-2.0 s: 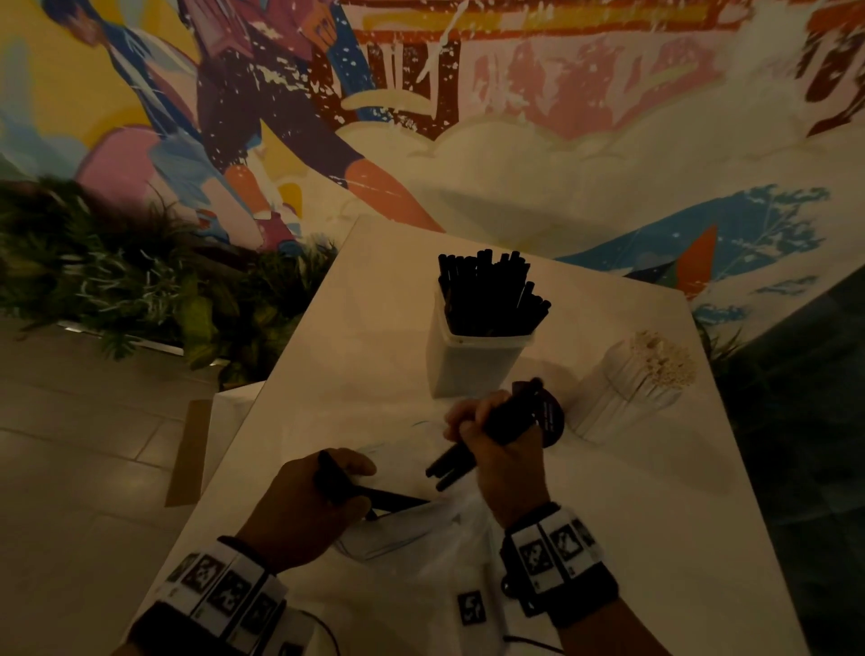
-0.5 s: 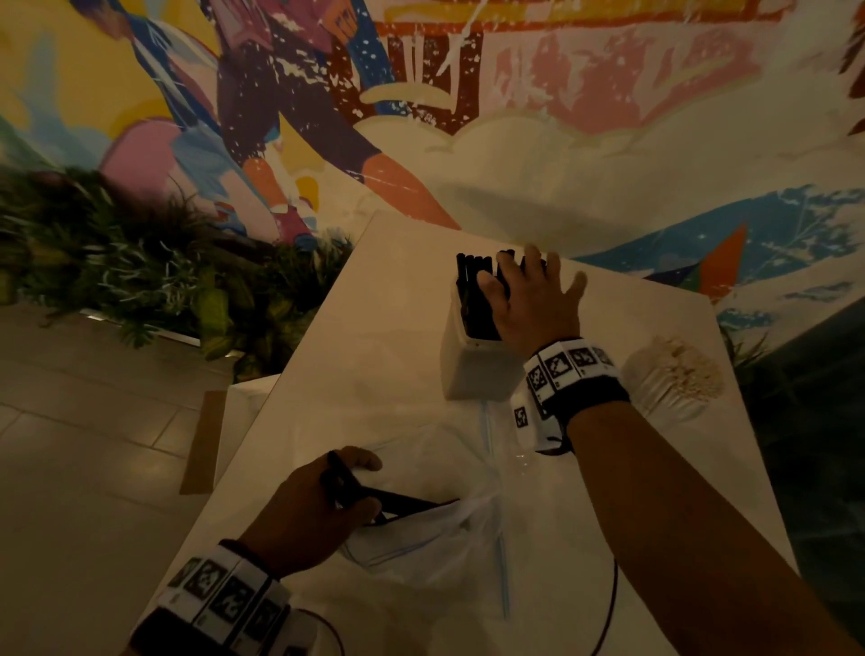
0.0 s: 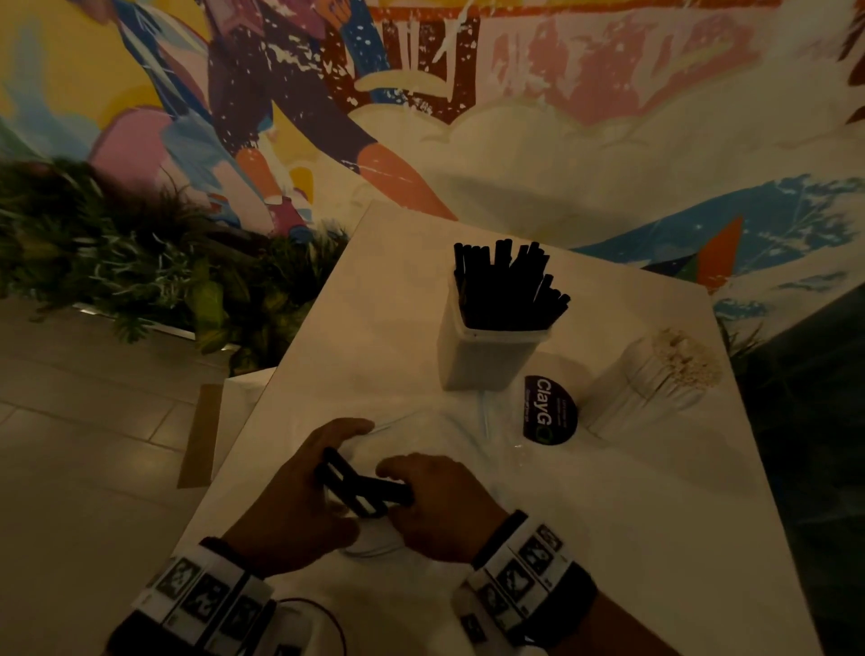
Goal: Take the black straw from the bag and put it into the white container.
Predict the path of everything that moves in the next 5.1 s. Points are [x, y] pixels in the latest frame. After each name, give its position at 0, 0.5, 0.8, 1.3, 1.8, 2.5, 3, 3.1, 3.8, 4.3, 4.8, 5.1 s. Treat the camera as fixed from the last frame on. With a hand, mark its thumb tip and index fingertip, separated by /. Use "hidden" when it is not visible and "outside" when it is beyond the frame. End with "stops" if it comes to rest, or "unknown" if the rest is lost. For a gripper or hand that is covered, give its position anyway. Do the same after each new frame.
bunch of black straws: [378, 492] [381, 512] [422, 480] [491, 454] [524, 440] [577, 518] [581, 601] [563, 615] [553, 511] [573, 467] [744, 228] [590, 219]
clear plastic zip bag: [412, 487] [416, 490] [422, 495] [417, 490] [415, 491] [440, 505] [432, 526] [417, 534] [429, 529] [426, 500] [446, 506] [446, 506]
left hand: [354, 532]/[373, 429] [368, 540]/[386, 449] [374, 531]/[387, 454] [393, 480]/[378, 444] [388, 484]/[383, 429] [409, 417]/[405, 452] [384, 445]/[365, 506] [387, 484]/[368, 528] [371, 442]/[364, 492] [326, 397]/[309, 401] [512, 327]/[450, 257] [501, 339]/[465, 268]
right hand: [386, 502]/[375, 462] [378, 517]/[384, 498] [405, 496]/[413, 481] [446, 468]/[452, 463] [491, 411]/[499, 419] [526, 481]/[556, 531] [519, 581]/[526, 576] [507, 612]/[492, 562] [503, 484]/[537, 514] [531, 453]/[553, 470] [710, 162]/[704, 227] [562, 142]/[560, 191]

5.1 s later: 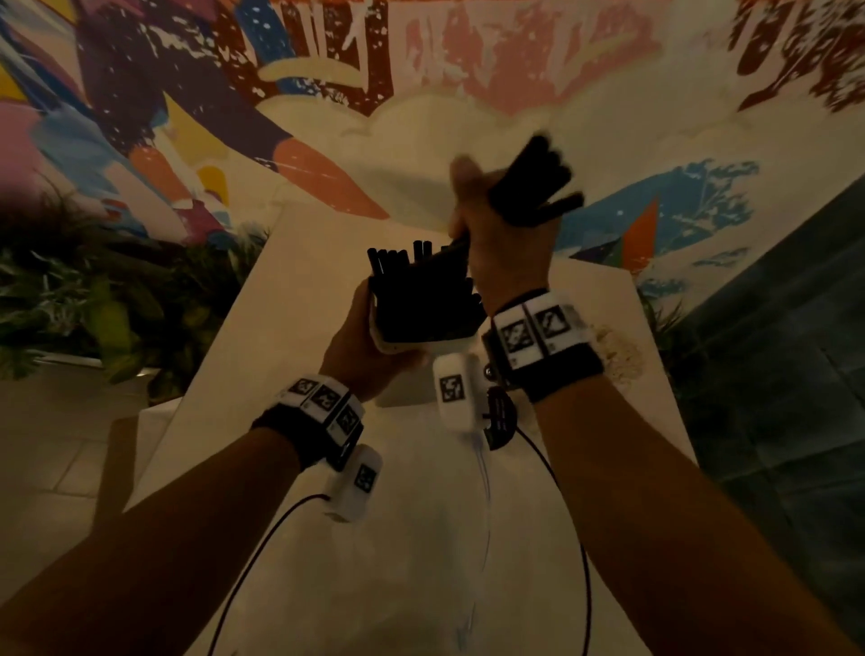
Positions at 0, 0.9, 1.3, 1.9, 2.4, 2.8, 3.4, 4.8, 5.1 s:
bunch of black straws: [493, 223] [474, 218] [475, 233] [465, 245] [473, 238] [467, 235] [454, 273] hidden hidden
left hand: [425, 351]/[381, 276] [420, 351]/[378, 269] [417, 350]/[375, 269] [413, 352]/[371, 272] [413, 355]/[370, 273] [412, 353]/[370, 274] [412, 353]/[370, 273] [404, 355]/[376, 260] [238, 412]/[199, 456]
right hand: [451, 137]/[458, 192] [430, 196]/[441, 219] [439, 224]/[443, 224] [420, 245]/[421, 232] [444, 230]/[447, 218] [430, 237]/[432, 226] [403, 275]/[434, 274] [398, 255]/[417, 236] [448, 395]/[472, 422]

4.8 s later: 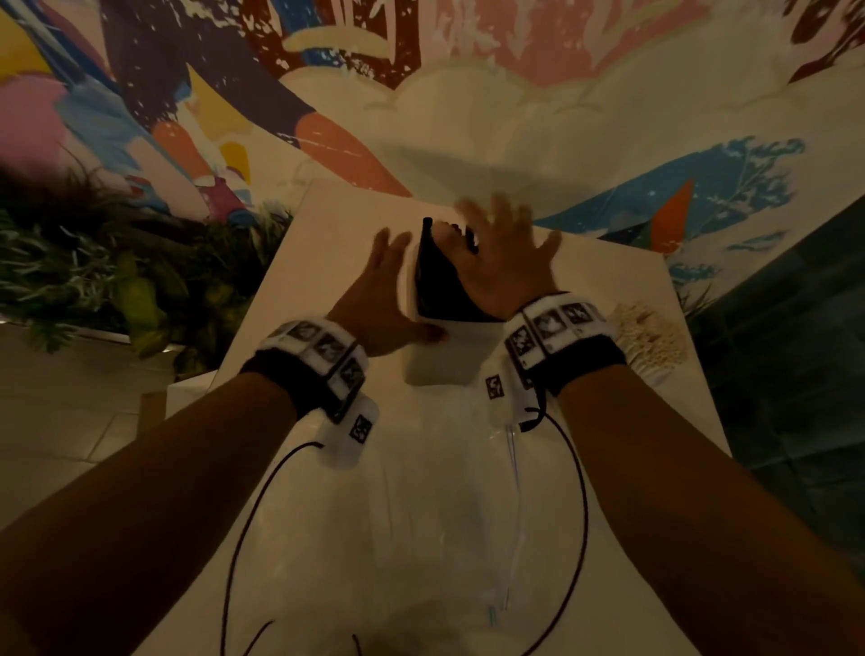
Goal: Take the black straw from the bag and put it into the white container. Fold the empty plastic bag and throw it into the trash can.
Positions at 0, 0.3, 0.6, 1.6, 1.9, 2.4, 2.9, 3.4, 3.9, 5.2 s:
clear plastic zip bag: [408, 507] [408, 507] [376, 530] outside hidden outside outside outside outside hidden
left hand: [444, 332]/[416, 235] [279, 385]/[240, 428] [321, 427]/[304, 443] [473, 453]/[474, 470] [683, 560]/[647, 458] [508, 451]/[510, 446] [476, 376]/[482, 405] [507, 467]/[489, 462] [464, 450]/[473, 466] [562, 486]/[572, 459]
right hand: [440, 229]/[458, 210] [488, 374]/[508, 402] [446, 443]/[462, 438] [652, 527]/[709, 470] [642, 499]/[638, 469] [711, 461]/[712, 478] [694, 441]/[686, 443] [685, 468]/[684, 482] [654, 536]/[647, 517] [713, 593]/[680, 563]

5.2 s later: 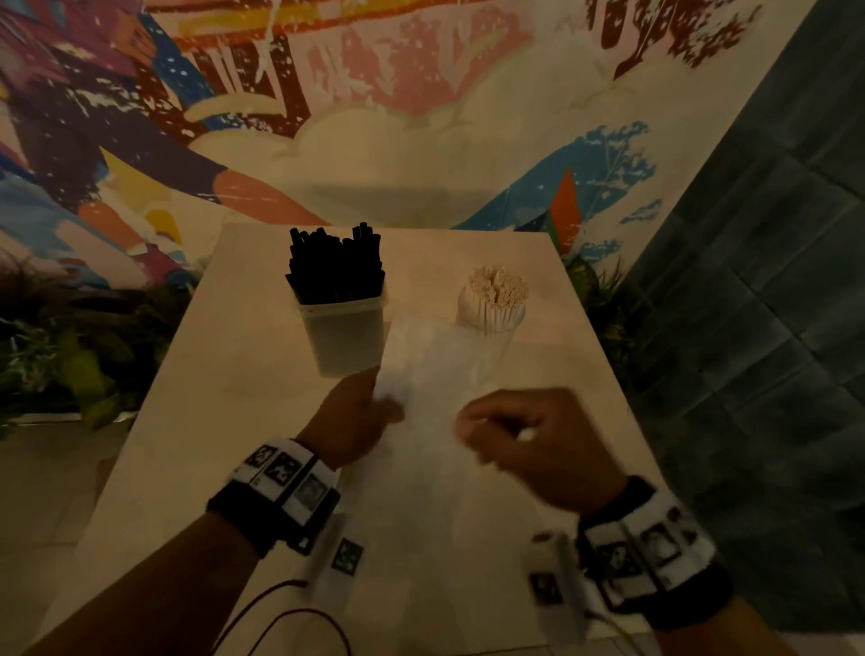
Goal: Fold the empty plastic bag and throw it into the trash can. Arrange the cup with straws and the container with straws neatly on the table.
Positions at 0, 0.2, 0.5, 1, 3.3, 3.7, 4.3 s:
clear plastic zip bag: [426, 446] [424, 449] [419, 461] [401, 466] hidden hidden hidden
left hand: [409, 402]/[418, 382] [413, 417]/[422, 386] [399, 436]/[406, 398] [336, 385]/[384, 396] unknown
right hand: [467, 422]/[459, 415] [438, 419]/[470, 367] [447, 429]/[441, 396] [469, 438]/[447, 433] unknown

